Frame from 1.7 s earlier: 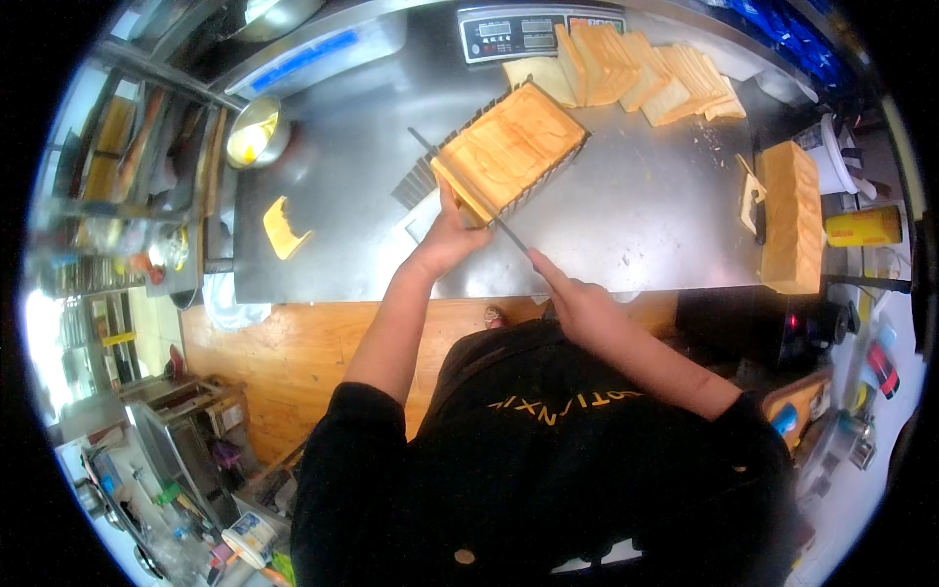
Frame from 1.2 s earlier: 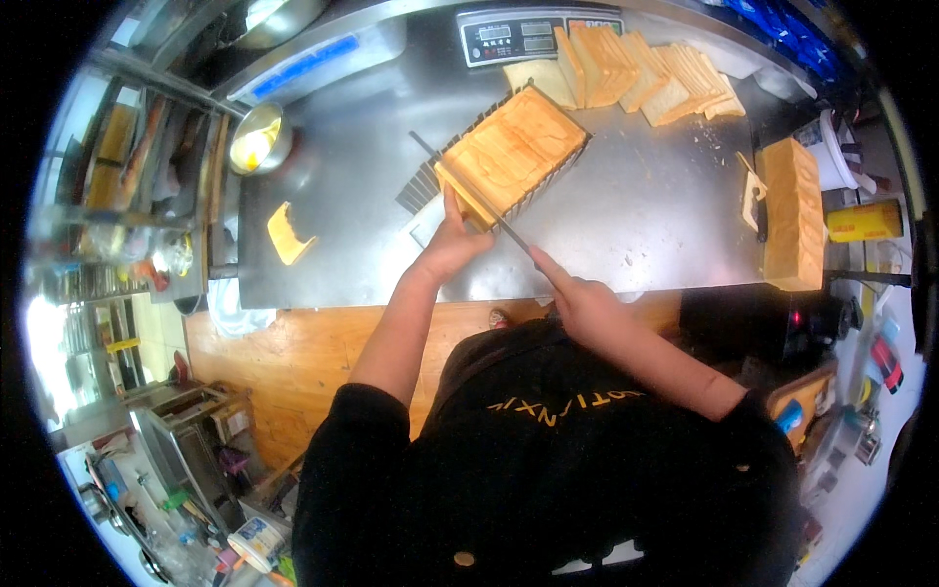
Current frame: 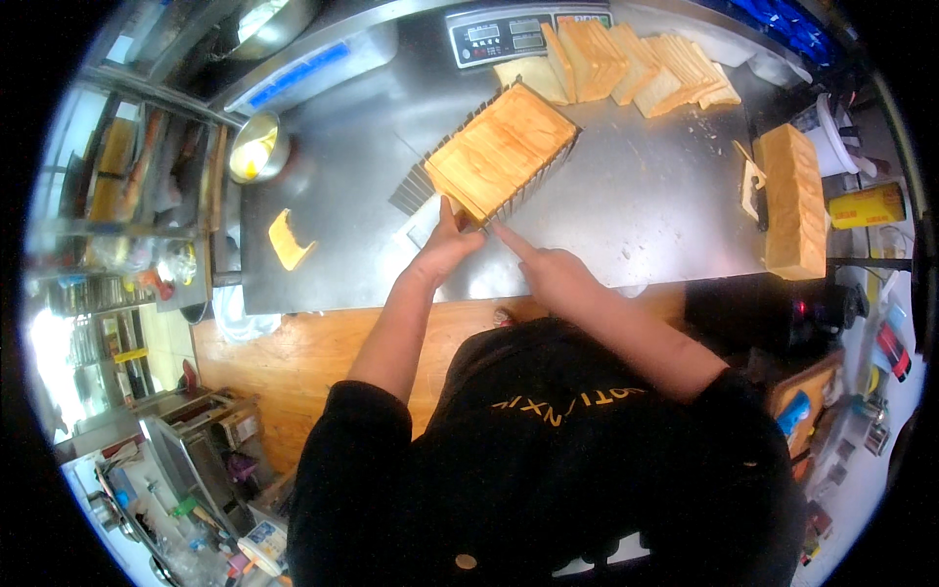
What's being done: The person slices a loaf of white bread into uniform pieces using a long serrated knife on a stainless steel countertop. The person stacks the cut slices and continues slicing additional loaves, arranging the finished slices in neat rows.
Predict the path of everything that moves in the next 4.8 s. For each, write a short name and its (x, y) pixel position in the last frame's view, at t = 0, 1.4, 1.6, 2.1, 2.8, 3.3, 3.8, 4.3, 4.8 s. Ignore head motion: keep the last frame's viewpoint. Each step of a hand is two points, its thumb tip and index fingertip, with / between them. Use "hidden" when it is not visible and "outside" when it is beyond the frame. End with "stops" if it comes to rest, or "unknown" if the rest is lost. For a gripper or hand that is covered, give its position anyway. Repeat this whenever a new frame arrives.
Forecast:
long serrated bread knife: (475, 210) (492, 222) (470, 209) (563, 273) (672, 192) (683, 199) (685, 208) stops
sliced white bread loaf: (500, 151) (500, 151) (500, 151) (500, 151) (500, 151) (500, 151) (500, 151) (486, 151) (473, 161)
left hand: (481, 236)/(444, 200) (492, 240)/(453, 193) (488, 236)/(442, 193) (486, 227)/(428, 180) (452, 208)/(450, 203) (420, 239)/(433, 224) (451, 214)/(427, 176) (476, 205)/(437, 204) (461, 188)/(456, 192)
right hand: (524, 277)/(500, 225) (537, 265)/(537, 254) (520, 255)/(519, 244) (619, 316)/(617, 304) (683, 252)/(694, 250) (702, 253)/(712, 245) (615, 189)/(612, 160) (507, 142)/(542, 115) (493, 139)/(527, 110)

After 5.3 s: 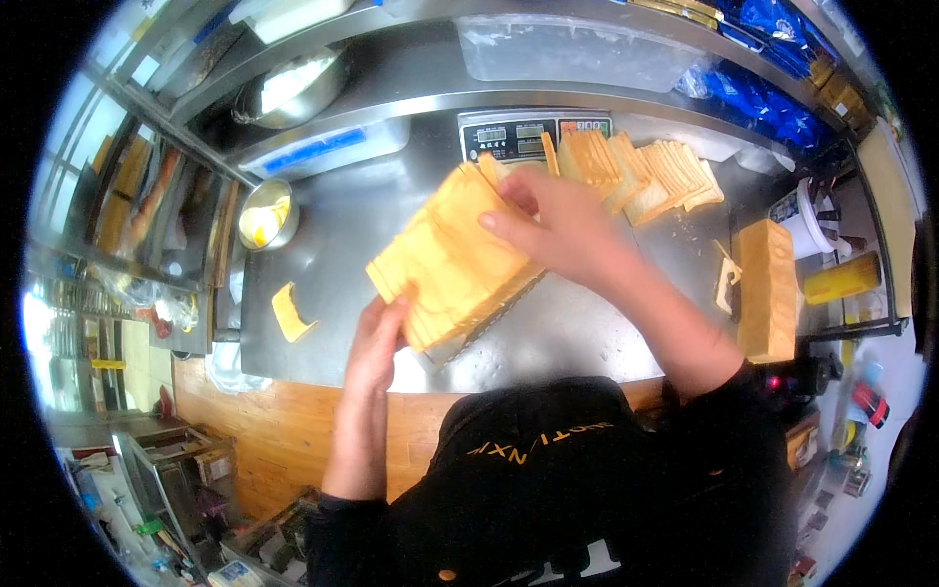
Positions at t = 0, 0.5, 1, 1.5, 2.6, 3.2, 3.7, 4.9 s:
sliced white bread loaf: (456, 257) (414, 135) (446, 192) stops
slotted bread slicing guide: (472, 316) (472, 316) (472, 316) (486, 281) (483, 304) (458, 324) (320, 323) (320, 323)
thin white bread slice: hidden (482, 287) (482, 287) (482, 287) (477, 286) (407, 309) (419, 322) (633, 345)
left hand: (402, 293)/(414, 284) (339, 167)/(349, 174) (409, 210)/(403, 208) (457, 299)/(459, 276) (445, 296)/(446, 296) (368, 348)/(370, 339) (376, 368)/(383, 348) (599, 391)/(609, 347)
right hand: (483, 220)/(514, 199) (448, 91)/(476, 68) (472, 164)/(481, 170) (547, 236)/(543, 230) (570, 297)/(561, 273) (511, 345)/(512, 327) (430, 334)/(420, 330) (664, 377)/(663, 366)

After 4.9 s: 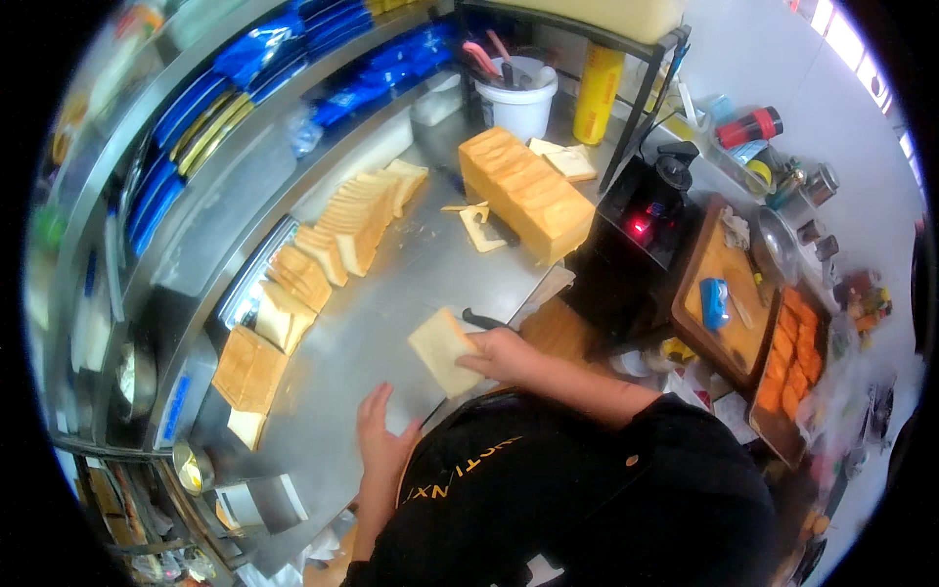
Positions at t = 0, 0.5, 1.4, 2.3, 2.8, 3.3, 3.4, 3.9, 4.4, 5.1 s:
long serrated bread knife: (458, 311) (458, 311) (458, 311) (458, 311) (458, 311) (458, 311) (458, 311) (458, 311) (426, 298) (462, 307)
thin white bread slice: (446, 352) (465, 352) (497, 340) (664, 426) (612, 537) stops
torn piece of bread: hidden hidden (462, 351) (560, 163) (579, 156) stops
thick white bread slice: (546, 151) (546, 151) (546, 151) (546, 151) (536, 158) (482, 128) (436, 188) (359, 381) (372, 398) (389, 380)
left hand: (420, 419)/(388, 386) (492, 349)/(487, 337) (431, 348)/(440, 359) (548, 149)/(544, 151) (521, 159)/(512, 154) (455, 138)/(447, 131) (416, 205)/(412, 201) (359, 397)/(358, 391) (345, 405)/(349, 402) (417, 403)/(424, 413)
right hand: (458, 364)/(457, 354) (505, 329)/(507, 312) (552, 285)/(544, 280) (764, 211)/(757, 205) (607, 221)/(608, 210) (597, 201)/(582, 181) (563, 242)/(544, 226) (480, 342)/(463, 316) (482, 319)/(468, 302) (500, 338)/(489, 327)

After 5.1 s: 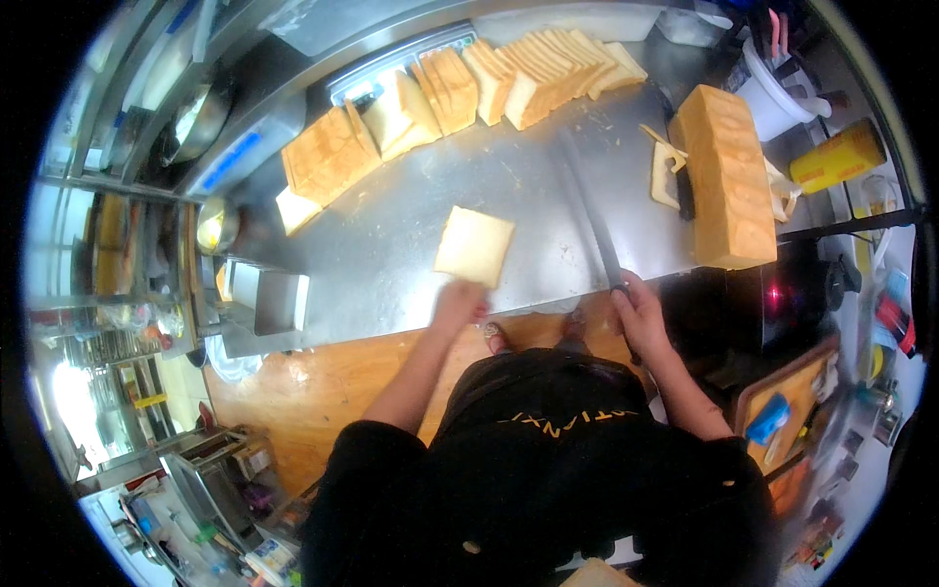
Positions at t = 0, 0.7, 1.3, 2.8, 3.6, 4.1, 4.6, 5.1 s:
long serrated bread knife: (600, 235) (531, 235) (592, 221) (512, 246) (518, 250) (516, 250) (513, 249) (555, 295)
left hand: (485, 287)/(484, 298) (472, 257)/(467, 237) (456, 224)/(463, 207) (483, 225)/(489, 222) (477, 226)/(480, 223) (462, 225)/(472, 223) (469, 229)/(471, 224) (461, 235)/(467, 229)
right hand: (612, 294)/(609, 274) (567, 313)/(568, 305) (603, 314)/(606, 306) (546, 312)/(545, 276) (550, 324)/(547, 290) (547, 318)/(543, 287) (543, 319)/(538, 288) (592, 366)/(587, 335)

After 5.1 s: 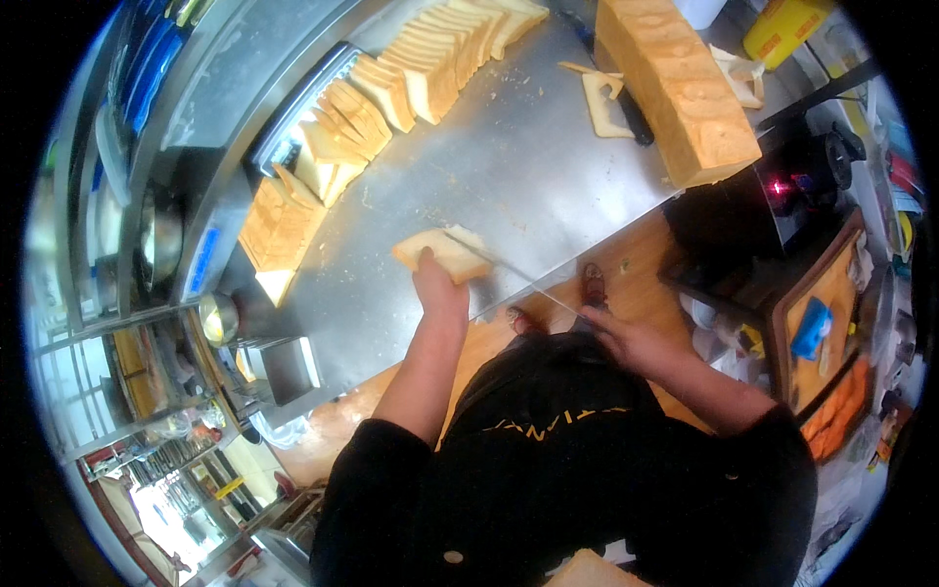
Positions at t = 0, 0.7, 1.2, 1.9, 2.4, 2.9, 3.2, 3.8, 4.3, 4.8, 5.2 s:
long serrated bread knife: (528, 279) (539, 293) (544, 276) (518, 260) (502, 254) (588, 209) (566, 197) (567, 165) (571, 147) (573, 146) (575, 139)
thick white bread slice: (443, 254) (446, 257) (449, 260) (433, 254) (434, 254) (421, 251) (373, 277) (281, 313) (269, 270) (272, 257) (250, 270)
small bread trimming: (467, 236) (467, 236) (467, 236) (467, 236) (467, 236) (522, 169) stops
left hand: (422, 249)/(430, 239) (416, 254)/(429, 243) (422, 262)/(431, 255) (477, 262)/(463, 237) (479, 261)/(465, 241) (452, 266)/(432, 236) (357, 292)/(349, 271) (261, 335)/(260, 319) (279, 278)/(269, 269) (256, 276)/(271, 264) (193, 399)/(205, 368)
right hand: (596, 336)/(581, 305) (627, 354)/(609, 323) (637, 352)/(624, 321) (607, 320)/(590, 286) (582, 302)/(562, 271) (624, 263)/(615, 227) (622, 255)/(611, 224) (600, 221)/(597, 195) (610, 220)/(607, 184) stops

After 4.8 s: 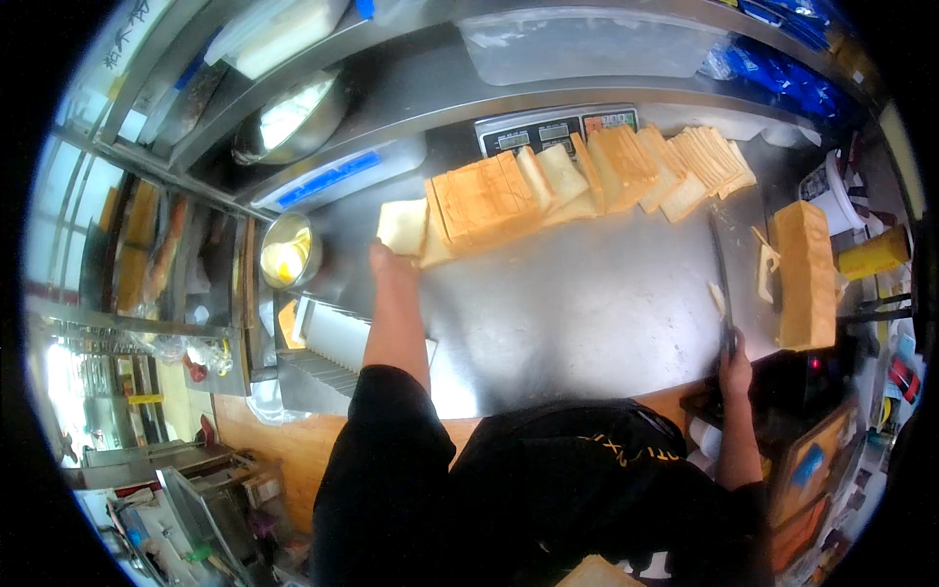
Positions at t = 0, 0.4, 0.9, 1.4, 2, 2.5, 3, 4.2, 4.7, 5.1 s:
long serrated bread knife: (723, 286) (723, 281) (705, 276) (715, 273) (734, 308) (763, 269) (763, 269) (763, 269) (763, 269) hidden
thin white bread slice: (597, 574) (597, 574) outside outside outside (666, 552) (707, 568) (793, 555) (756, 583) (756, 583)
whole unsliced bread loaf: (804, 274) (804, 274) (804, 274) (804, 274) (804, 274) (803, 276) (792, 267) (789, 274) (808, 298) (748, 279)
left hand: (376, 237)/(393, 234) (502, 424)/(546, 377) unknown
right hand: (725, 350)/(738, 327) (722, 346)/(737, 322) (712, 338)/(727, 312) (714, 339)/(725, 319) (726, 364)/(739, 351) (798, 323)/(825, 317) (788, 285)/(821, 265) (793, 295)/(822, 262) (835, 311)/(818, 294) (797, 335)/(761, 306)

